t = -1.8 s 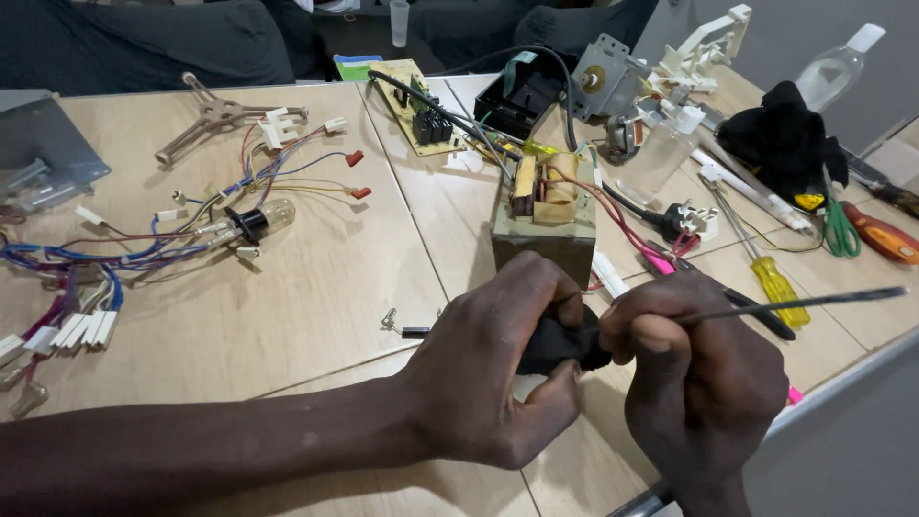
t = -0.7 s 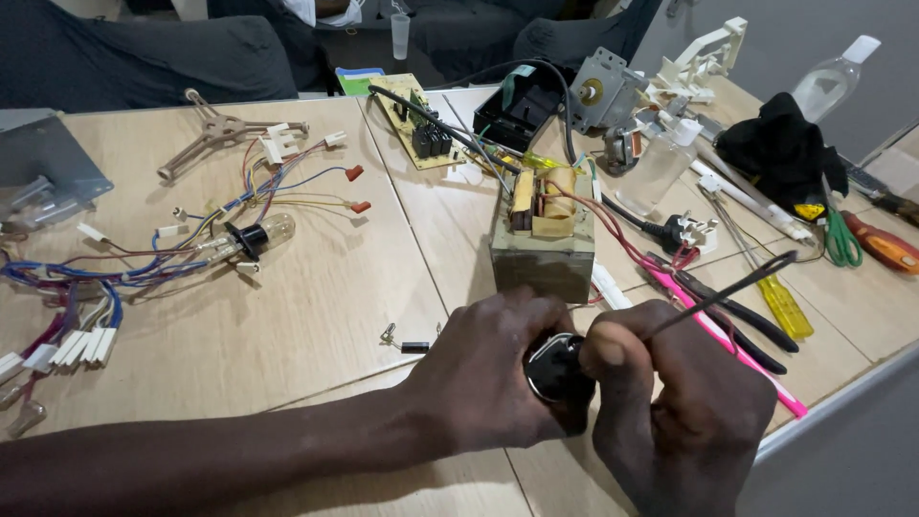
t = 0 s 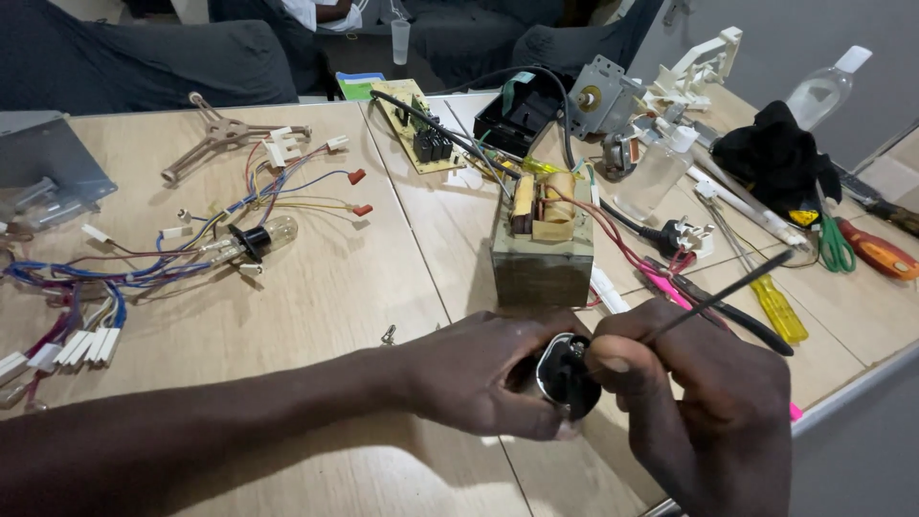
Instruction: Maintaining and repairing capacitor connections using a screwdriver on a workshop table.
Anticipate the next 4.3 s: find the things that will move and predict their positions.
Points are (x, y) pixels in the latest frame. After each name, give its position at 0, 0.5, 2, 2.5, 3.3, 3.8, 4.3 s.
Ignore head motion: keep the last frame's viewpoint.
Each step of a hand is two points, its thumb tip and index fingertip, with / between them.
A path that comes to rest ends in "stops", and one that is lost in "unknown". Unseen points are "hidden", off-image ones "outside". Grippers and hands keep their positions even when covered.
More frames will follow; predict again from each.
silver oval capacitor: (549, 373) (552, 368) (572, 382) stops
small black cloth: (572, 379) (578, 367) (598, 365) (597, 362) (618, 367) (616, 371) (617, 381)
thin metal rod tool: (689, 313) (725, 327) (702, 313) (734, 321) (714, 303) (731, 293) (757, 330)
left hand: (572, 430)/(579, 373) (589, 455)/(576, 372) (594, 428)/(561, 369) (593, 433)/(564, 376) (595, 430)/(556, 373) (599, 436)/(560, 373) (596, 437)/(561, 374)
right hand: (615, 337)/(605, 378) (640, 332)/(616, 370) (618, 351)/(638, 359) (639, 353)/(640, 360) (629, 313)/(661, 344) (623, 330)/(650, 336) (647, 359)/(627, 354)

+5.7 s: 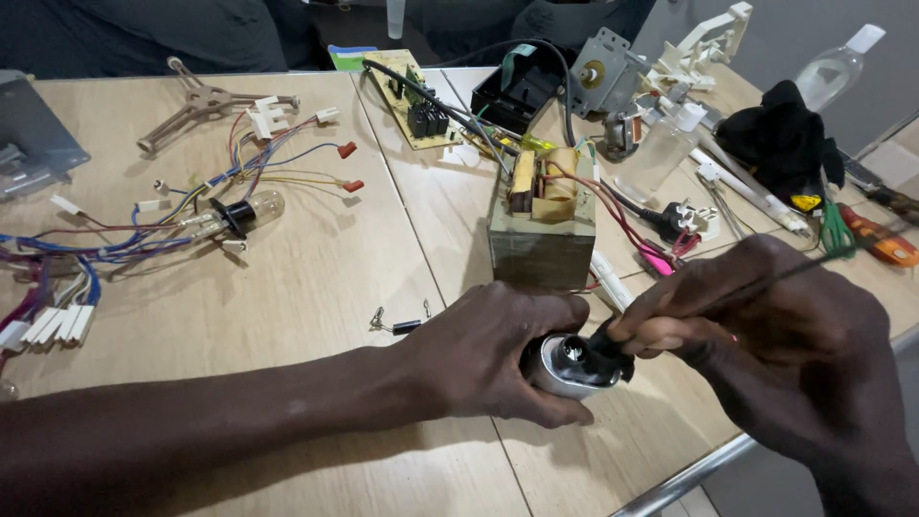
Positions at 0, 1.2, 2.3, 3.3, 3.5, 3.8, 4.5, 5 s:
silver oval capacitor: (564, 368) (571, 367) (573, 366) (567, 335) stops
small black cloth: (607, 356) (615, 362) (611, 356) (595, 316) (599, 316) (605, 312) (628, 295) (609, 307)
thin metal rod tool: (750, 290) (741, 289) (696, 296) (713, 252) (718, 231) (719, 245) (782, 228) (765, 237)
left hand: (588, 424)/(547, 355) (594, 424)/(546, 359) (593, 413)/(601, 352) (593, 379)/(592, 304) (593, 379)/(575, 322) (594, 378)/(566, 334) (596, 383)/(608, 300) (597, 382)/(590, 317)
right hand: (645, 332)/(657, 316) (645, 327)/(654, 338) (605, 303)/(683, 366) (612, 310)/(637, 291) (619, 277)/(635, 291) (648, 268)/(639, 283) (718, 244)/(715, 254) (664, 272)/(670, 279)

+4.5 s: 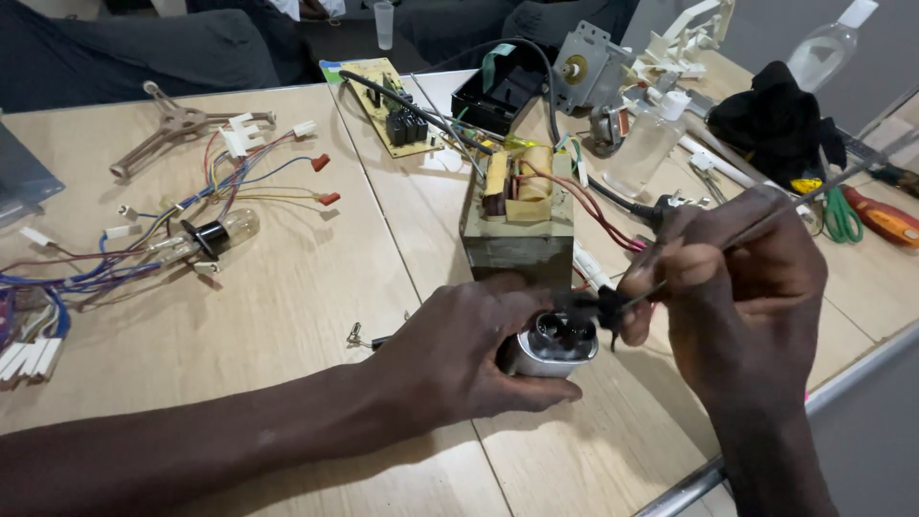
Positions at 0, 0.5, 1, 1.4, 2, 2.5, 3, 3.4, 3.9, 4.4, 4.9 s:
silver oval capacitor: (549, 350) (547, 351) (549, 353) (546, 352) (548, 352) (548, 355) (549, 355) (551, 356) (553, 350) (557, 367) (562, 362)
small black cloth: (596, 307) (576, 321) (567, 324) (583, 316) (575, 328) (575, 329) (573, 329) (574, 333) (683, 253) (568, 337) (565, 342)
thin metal rod tool: (754, 227) (737, 238) (721, 251) (778, 267) (757, 275) (756, 277) (759, 273) (741, 271) (812, 239) (740, 240) (725, 276)
left hand: (575, 400)/(588, 309) (577, 399)/(569, 328) (580, 397)/(577, 334) (578, 398)/(578, 313) (576, 395)/(564, 329) (580, 399)/(566, 326) (584, 400)/(562, 342) (581, 399)/(571, 335) (570, 410)/(556, 322) (572, 427)/(582, 310) (572, 402)/(581, 329)
right hand: (685, 248)/(686, 258) (630, 281)/(640, 288) (624, 293)/(625, 306) (719, 276)/(712, 271) (634, 292)/(624, 304) (624, 301)/(617, 307) (642, 299)/(630, 314) (645, 307)/(622, 299) (845, 205)/(835, 219) (653, 258)/(652, 267) (584, 313)/(600, 310)

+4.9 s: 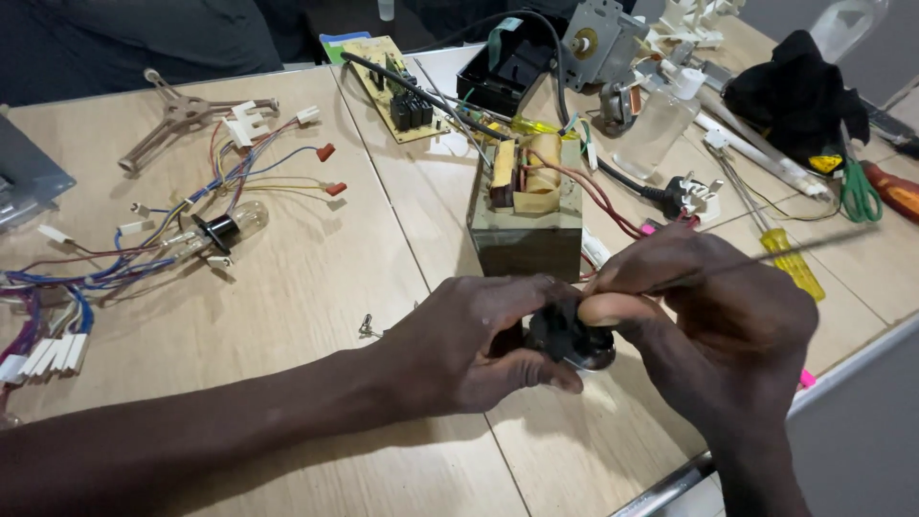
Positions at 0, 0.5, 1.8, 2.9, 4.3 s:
small black cloth: (572, 330) (580, 338) (556, 317) (563, 341) (577, 322)
thin metal rod tool: (732, 267) (702, 249) (683, 281) hidden (682, 227)
left hand: (578, 388)/(588, 317) (576, 379)/(575, 349) (584, 394)/(556, 331) (579, 392)/(568, 329) (586, 390)/(585, 285)
right hand: (591, 303)/(607, 299) (601, 302)/(605, 294) (567, 348)/(582, 343) (566, 280)/(592, 312) (596, 292)/(608, 303)

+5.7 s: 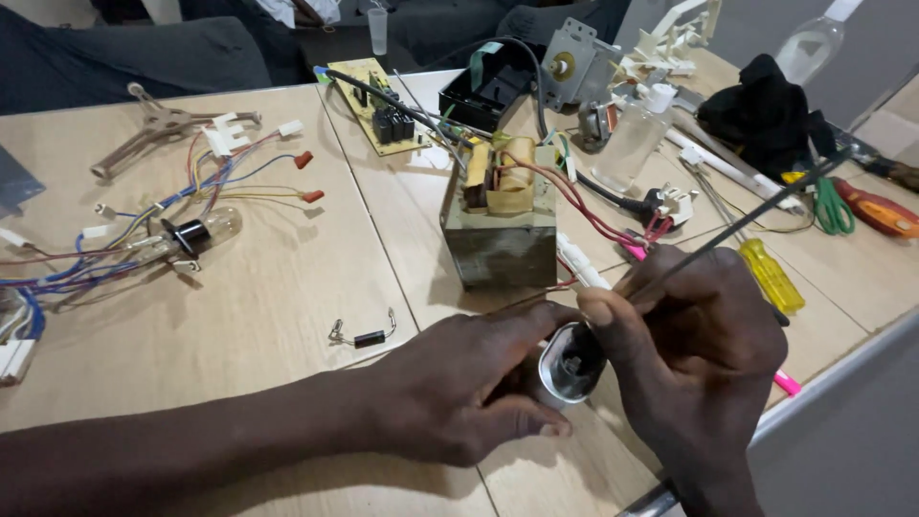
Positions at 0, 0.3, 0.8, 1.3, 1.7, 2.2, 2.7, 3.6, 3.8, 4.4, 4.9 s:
silver oval capacitor: (566, 368) (573, 370) (564, 368) (557, 363) (557, 353) (552, 357) (558, 374) (565, 400) (560, 394) (543, 385) (550, 378)
small black cloth: (583, 352) (599, 354) (584, 355) (581, 354) (582, 362) (576, 368) (586, 367) (578, 389) (571, 382) (558, 369) (562, 362)
thin metal rod tool: (718, 240) (725, 249) (717, 261) (689, 237) (673, 282) (695, 275) (727, 262) (731, 281) (719, 275) (687, 287) (713, 265)
left hand: (564, 429)/(588, 333) (558, 397)/(582, 365) (571, 437)/(585, 342) (530, 378)/(582, 348) (563, 387)/(587, 338) (558, 421)/(577, 343) (582, 436)/(568, 345) (562, 483)/(554, 381) (566, 475)/(544, 384) (573, 457)/(583, 343) (571, 445)/(561, 354)
right hand: (592, 291)/(645, 313) (626, 311)/(639, 310) (599, 321)/(593, 282) (599, 320)/(581, 255) (612, 318)/(592, 289) (599, 334)/(577, 317) (590, 315)/(591, 292) (597, 327)/(591, 312) (591, 326)/(589, 304) (576, 316)/(575, 293) (594, 310)/(581, 292)

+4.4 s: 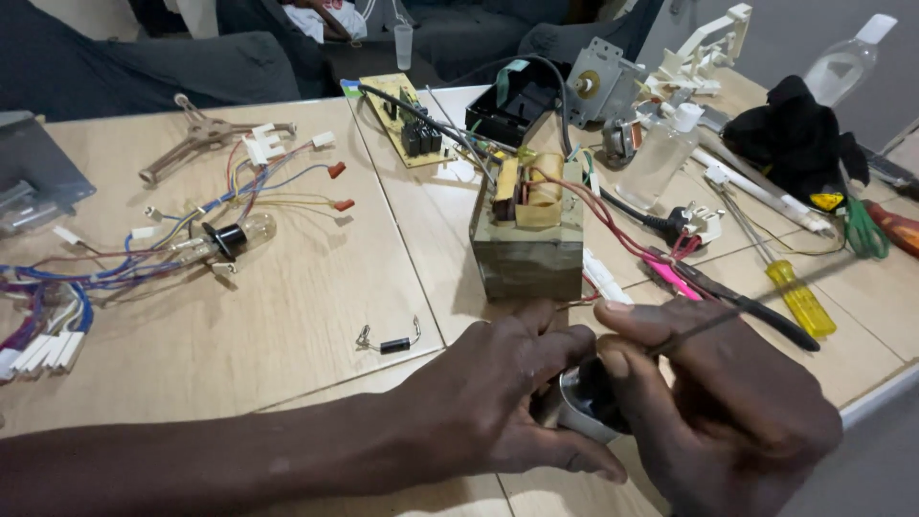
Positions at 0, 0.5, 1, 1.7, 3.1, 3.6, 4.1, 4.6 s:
silver oval capacitor: (577, 405) (585, 398) (586, 403) (586, 401) (596, 407) (598, 405) (590, 407) (568, 400)
thin metal rod tool: (732, 313) (759, 292) (770, 330) (767, 342) (779, 325) (773, 359) (745, 317) (725, 358)
left hand: (611, 480)/(618, 365) (609, 468)/(594, 374) (615, 475)/(609, 371) (609, 477)/(592, 374) (606, 478)/(600, 361) (611, 481)/(584, 370) (610, 479)/(607, 359) (598, 457)/(610, 368)
right hand: (616, 337)/(614, 314) (634, 332)/(620, 313) (633, 363)/(620, 336) (645, 350)/(618, 339) (653, 358)/(632, 342) (708, 364)/(687, 336) (629, 351)/(606, 338) (604, 359)/(592, 332)

